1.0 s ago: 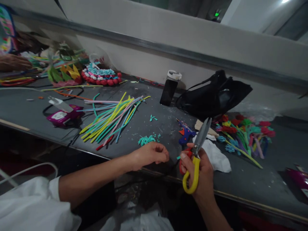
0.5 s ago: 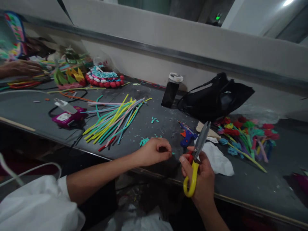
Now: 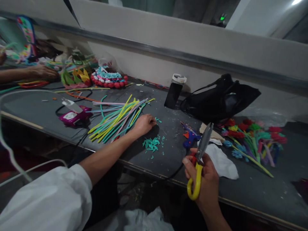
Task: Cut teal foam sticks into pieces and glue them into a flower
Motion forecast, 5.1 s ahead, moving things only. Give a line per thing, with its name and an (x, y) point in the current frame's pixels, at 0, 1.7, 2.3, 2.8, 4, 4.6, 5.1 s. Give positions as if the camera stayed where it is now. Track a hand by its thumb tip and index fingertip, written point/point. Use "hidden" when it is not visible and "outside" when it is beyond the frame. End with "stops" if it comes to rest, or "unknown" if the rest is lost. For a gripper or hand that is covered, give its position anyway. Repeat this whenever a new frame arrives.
scissors with yellow and red handles: hidden (195, 155) (197, 155) (194, 156) (194, 159) (191, 168) (173, 172)
short teal foam piece: hidden (178, 158) (174, 158) (178, 159) (178, 163) (168, 145) (166, 144)
left hand: (155, 123)/(156, 124) (175, 156)/(173, 157) (174, 161)/(173, 162) (175, 161)/(177, 157) (176, 167)/(174, 164) (170, 150)/(167, 149) (166, 149)/(164, 149)

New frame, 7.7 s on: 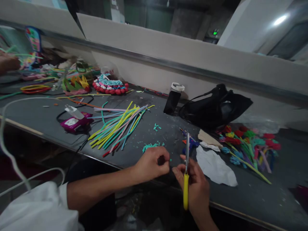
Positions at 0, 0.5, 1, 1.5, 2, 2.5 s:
scissors with yellow and red handles: (186, 169) (187, 172) (191, 173) (179, 175) (175, 175) (174, 175)
short teal foam piece: (171, 160) (172, 165) (174, 170) (167, 150) stops
left hand: (167, 164)/(167, 164) (170, 171)/(171, 172) (172, 173)/(172, 174) (168, 155)/(167, 154) (167, 153)/(164, 153) (167, 153)/(165, 152)
right hand: (175, 169)/(181, 159) (178, 170)/(182, 160) (179, 170)/(183, 161) (171, 174)/(177, 163) (167, 176)/(174, 165) (167, 176)/(174, 165)

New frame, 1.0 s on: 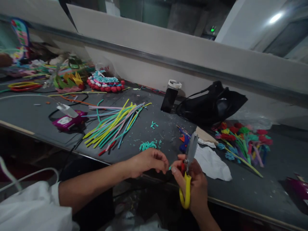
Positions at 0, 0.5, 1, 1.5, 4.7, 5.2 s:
scissors with yellow and red handles: (187, 169) (176, 172) (171, 172) (171, 172) hidden hidden
short teal foam piece: (170, 167) (164, 148) (162, 148) (162, 148) hidden hidden
left hand: (168, 170)/(168, 171) (164, 153)/(163, 151) (163, 150)/(160, 150) (164, 150)/(161, 150) (154, 146)/(157, 145) (156, 142)/(158, 143)
right hand: (175, 167)/(179, 159) (168, 171)/(174, 160) (163, 173)/(171, 162) (164, 173)/(170, 162) unknown

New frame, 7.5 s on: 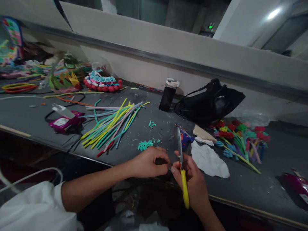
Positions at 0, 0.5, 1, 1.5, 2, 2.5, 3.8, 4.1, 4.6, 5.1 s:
scissors with yellow and red handles: (182, 166) (185, 165) (174, 169) (174, 169) (175, 171) (174, 171) (184, 165) stops
short teal foam piece: (171, 165) (170, 156) (166, 148) (168, 151) (169, 152) (170, 152) (160, 134) (153, 127) hidden hidden
left hand: (165, 167)/(171, 170) (170, 160)/(169, 160) (167, 147)/(165, 147) (169, 152)/(167, 151) (170, 152)/(168, 152) (170, 152)/(169, 152) (160, 136)/(159, 138) (152, 129)/(151, 130) (150, 138)/(154, 138) (150, 146)/(153, 147)
right hand: (173, 167)/(176, 154) (175, 166)/(181, 155) (165, 173)/(174, 160) (166, 173)/(175, 160) (166, 174)/(174, 160) (166, 173)/(173, 157) (175, 164)/(178, 153) stops

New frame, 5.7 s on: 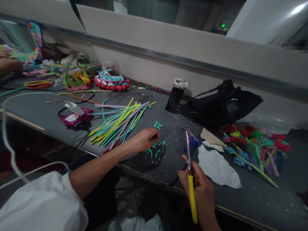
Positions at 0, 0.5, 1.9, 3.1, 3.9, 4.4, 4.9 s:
scissors with yellow and red handles: (190, 171) (192, 171) (179, 172) (191, 169) (191, 168) (192, 171) (193, 171)
short teal foam piece: (160, 139) (174, 157) (174, 152) (163, 131) stops
left hand: (159, 140)/(158, 141) (175, 154)/(170, 152) (174, 153)/(172, 153) (162, 133)/(161, 135) (159, 147)/(159, 148) (168, 166)/(170, 166) (170, 167)/(170, 164)
right hand: (180, 170)/(184, 159) (181, 168)/(189, 156) (171, 173)/(179, 162) (182, 166)/(183, 158) (181, 167)/(182, 160) (180, 169)/(185, 159) unknown

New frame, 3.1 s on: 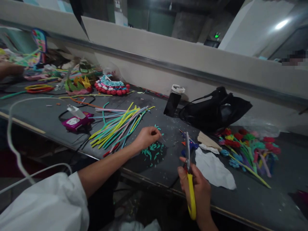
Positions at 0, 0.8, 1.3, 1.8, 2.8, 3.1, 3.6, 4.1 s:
scissors with yellow and red handles: (189, 170) (189, 170) (190, 172) (191, 173) (194, 173) (199, 173) (196, 175) (179, 178)
short teal foam piece: hidden hidden (173, 165) hidden hidden (179, 172) (178, 170) (173, 156)
left hand: (161, 136)/(160, 138) (158, 149)/(159, 150) (167, 168)/(169, 168) (169, 169)/(169, 166) (180, 175)/(176, 175) (181, 173)/(176, 170) (177, 174)/(175, 172) (174, 156)/(171, 156)

